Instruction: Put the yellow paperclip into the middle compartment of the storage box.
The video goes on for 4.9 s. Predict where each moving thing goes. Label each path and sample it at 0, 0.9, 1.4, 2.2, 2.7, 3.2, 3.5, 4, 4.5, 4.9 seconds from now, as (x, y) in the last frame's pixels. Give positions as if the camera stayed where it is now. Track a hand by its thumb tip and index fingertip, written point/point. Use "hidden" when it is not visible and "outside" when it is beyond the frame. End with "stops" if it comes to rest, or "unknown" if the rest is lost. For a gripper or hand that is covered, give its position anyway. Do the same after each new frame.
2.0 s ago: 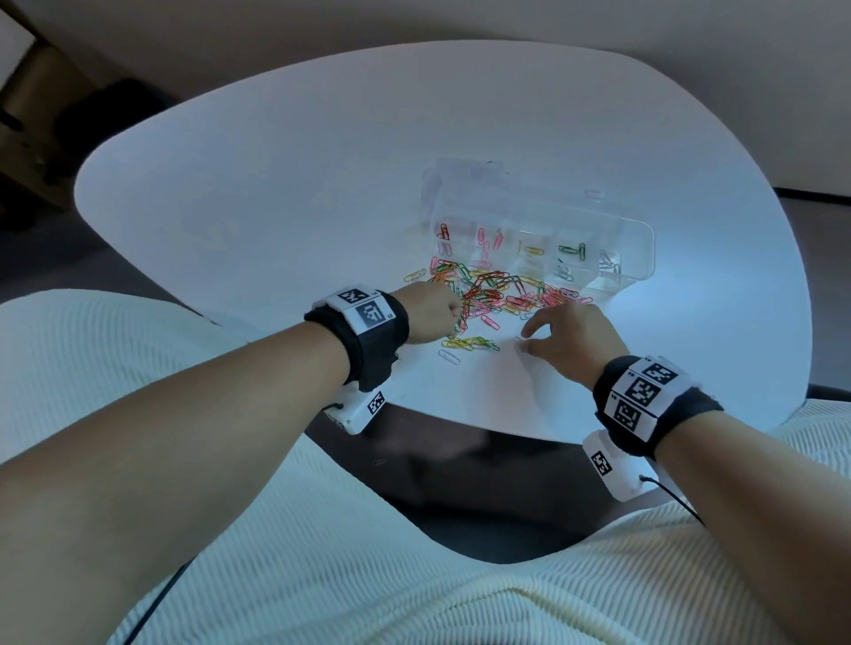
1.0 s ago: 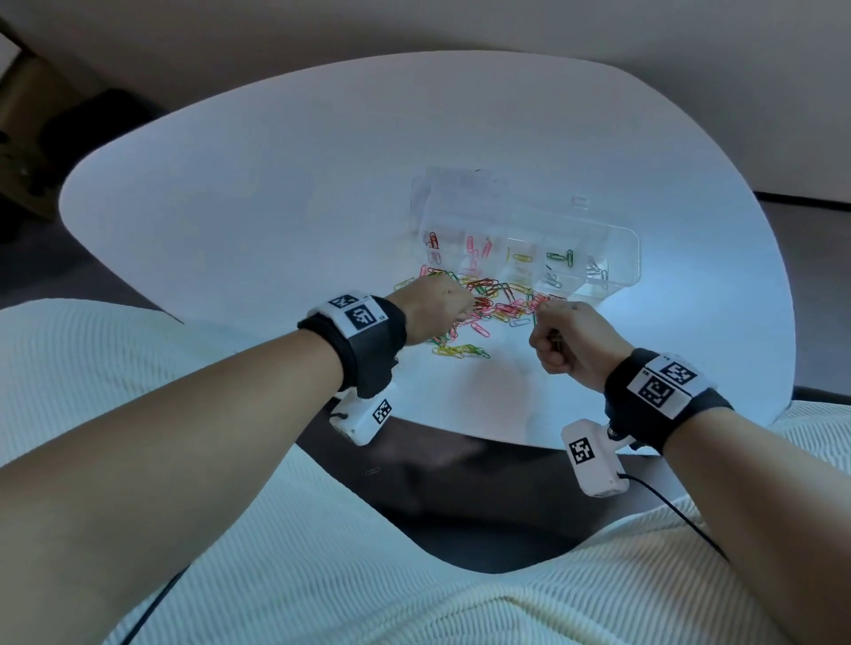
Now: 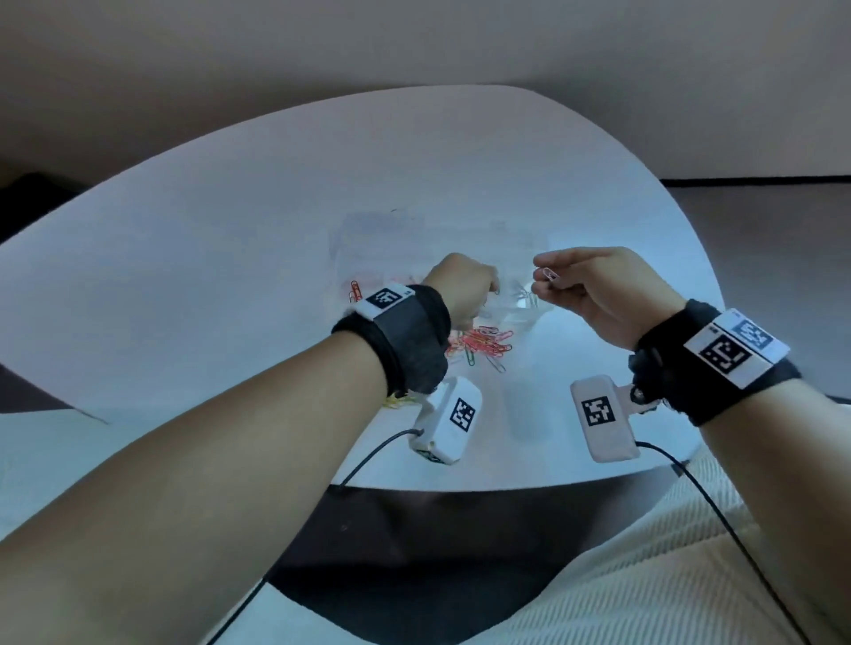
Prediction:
white paperclip: (549, 275) (535, 263) hidden hidden hidden hidden hidden hidden hidden hidden
left hand: (488, 289)/(491, 293) (516, 258)/(532, 263) (439, 365)/(445, 361) (448, 368)/(462, 353) (392, 322)/(407, 313) (368, 331)/(390, 340) (395, 346)/(387, 353) (396, 356)/(387, 348) (392, 357)/(389, 358) (397, 353)/(393, 355)
right hand: (556, 284)/(537, 269) (555, 254)/(539, 255) (494, 368)/(496, 365) (498, 375)/(500, 354) (501, 366)/(499, 372) (500, 330)/(491, 328) (493, 344)/(493, 339) (489, 352)/(497, 349) (496, 341)/(495, 349) (491, 331)/(494, 342)

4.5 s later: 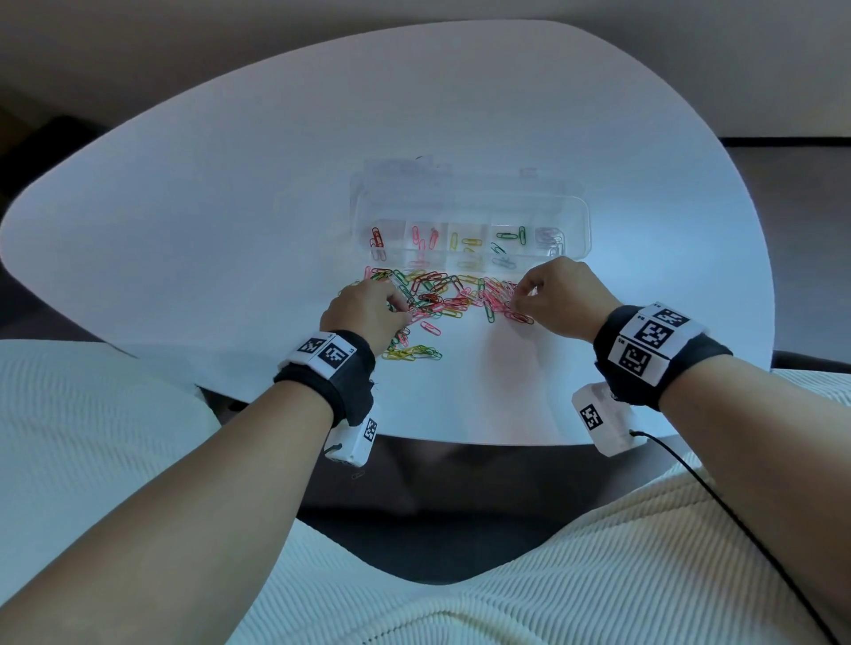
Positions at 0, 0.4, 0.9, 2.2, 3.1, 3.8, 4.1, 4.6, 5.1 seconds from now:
white paperclips: hidden hidden (397, 298) (519, 239) hidden hidden hidden hidden hidden
left hand: (410, 310)/(406, 311) (415, 306)/(411, 308) (403, 288)/(396, 290) (537, 195)/(548, 213) (521, 289)/(531, 297) (503, 317)/(503, 314) (499, 328)/(497, 327) (459, 297)/(469, 308) (486, 296)/(489, 285)
right hand: (518, 299)/(517, 307) (513, 287)/(516, 299) (518, 289)/(532, 287) (591, 174)/(573, 217) (559, 279)/(541, 289) (543, 308)/(547, 310) (550, 309)/(544, 314) (522, 296)/(517, 308) (505, 336)/(513, 330)

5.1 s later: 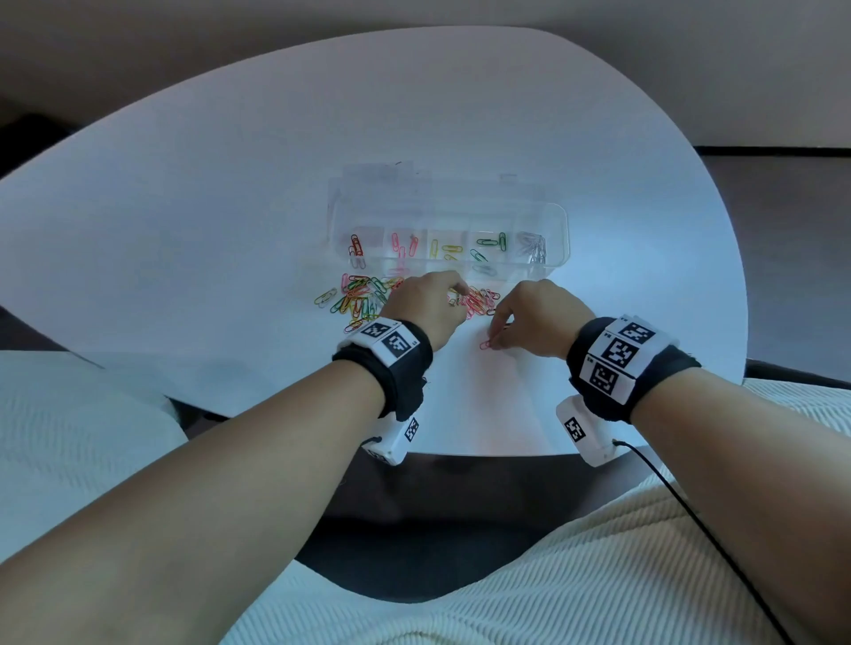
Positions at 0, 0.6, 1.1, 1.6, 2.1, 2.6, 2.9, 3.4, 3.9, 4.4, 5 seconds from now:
left hand: (464, 304)/(467, 293) (462, 308)/(455, 313) (437, 300)/(436, 305) (393, 254)/(400, 259) (369, 213)/(385, 228) (388, 189)/(396, 204) (393, 192)/(405, 202) (404, 324)/(414, 321) (411, 323)/(413, 317) (414, 321)/(419, 315) (411, 333)/(416, 327)
right hand: (483, 345)/(491, 338) (486, 347)/(497, 346) (479, 348)/(496, 338) (464, 309)/(486, 302) (428, 246)/(428, 226) (426, 178)/(435, 190) (474, 226)/(456, 227) (490, 314)/(468, 305) (456, 328)/(467, 319) (486, 332)/(474, 320) (465, 322)/(468, 329)

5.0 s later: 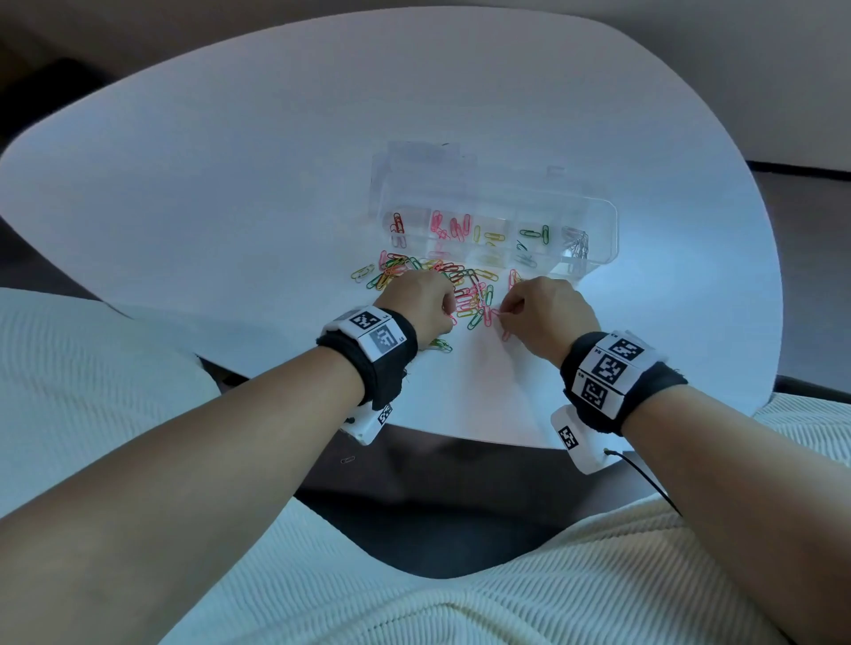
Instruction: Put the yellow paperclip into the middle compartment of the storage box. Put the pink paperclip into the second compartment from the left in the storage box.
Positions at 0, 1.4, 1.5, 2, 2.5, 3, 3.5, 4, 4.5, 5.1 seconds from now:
bunch of pink paperclips: (504, 332) (506, 334) (506, 333) (507, 336) (511, 277) (529, 244) (469, 220) (453, 223) stops
left hand: (447, 316)/(451, 311) (444, 274)/(451, 294) (461, 289)/(461, 302) (454, 303)/(456, 306) (446, 267)/(436, 276) (451, 237)/(442, 229) (415, 212)/(422, 219) (442, 179)/(440, 209) (494, 243)/(514, 237) (476, 330)/(479, 328)
right hand: (501, 311)/(503, 318) (503, 325)/(505, 315) (504, 333)/(501, 321) (503, 335)/(510, 335) (509, 284)/(521, 287) (516, 236)/(537, 233) (455, 150)/(460, 178) (554, 177)/(548, 203) (543, 274)/(535, 278) (526, 307)/(514, 304)

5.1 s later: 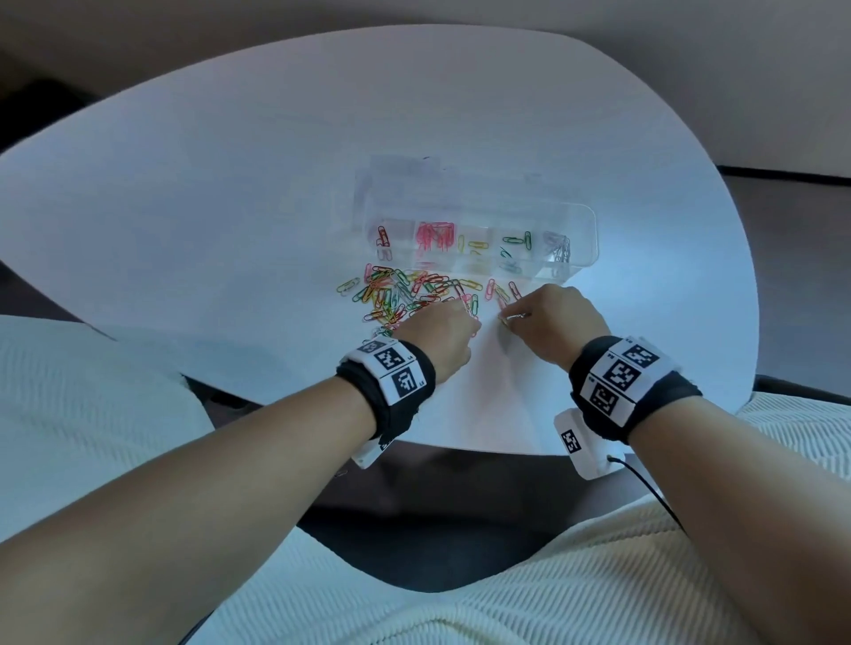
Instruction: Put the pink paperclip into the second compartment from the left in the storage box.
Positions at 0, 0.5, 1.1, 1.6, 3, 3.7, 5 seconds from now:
left hand: (462, 339)/(465, 338) (457, 346)/(468, 344) (470, 354)/(463, 349) (449, 285)/(468, 283) (433, 285)/(427, 305) (448, 255)/(443, 277) (450, 311)/(448, 312)
right hand: (510, 316)/(499, 313) (493, 325)/(501, 327) (527, 312)/(535, 307) (532, 297)/(550, 273) (487, 326)/(503, 333) (500, 302)/(505, 298) (499, 312)/(479, 300)

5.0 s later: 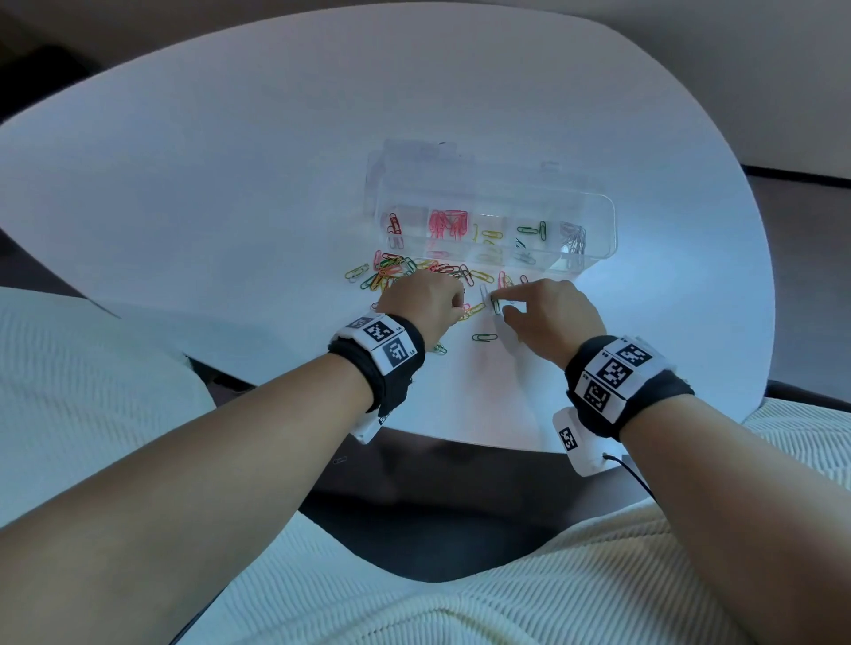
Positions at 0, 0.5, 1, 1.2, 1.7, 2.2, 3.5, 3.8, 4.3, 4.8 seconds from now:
pink paperclip: (503, 281) (503, 281) (499, 301) (505, 310) (496, 276) (484, 234) hidden hidden hidden hidden
left hand: (460, 302)/(457, 304) (457, 314)/(455, 314) (467, 302)/(455, 317) (460, 293)/(458, 299) (450, 262)/(464, 259) (434, 194)/(435, 203) (429, 353)/(432, 345) (432, 365)/(455, 351) (435, 343)/(451, 337) (437, 305)/(453, 324)
right hand: (510, 305)/(490, 292) (516, 306)/(497, 295) (500, 304)/(509, 311) (508, 315)/(519, 326) (532, 258)/(538, 264) (489, 186)/(475, 197) (491, 327)/(482, 321) (491, 352)/(481, 335) (480, 362)/(489, 364) (475, 346)/(495, 359)

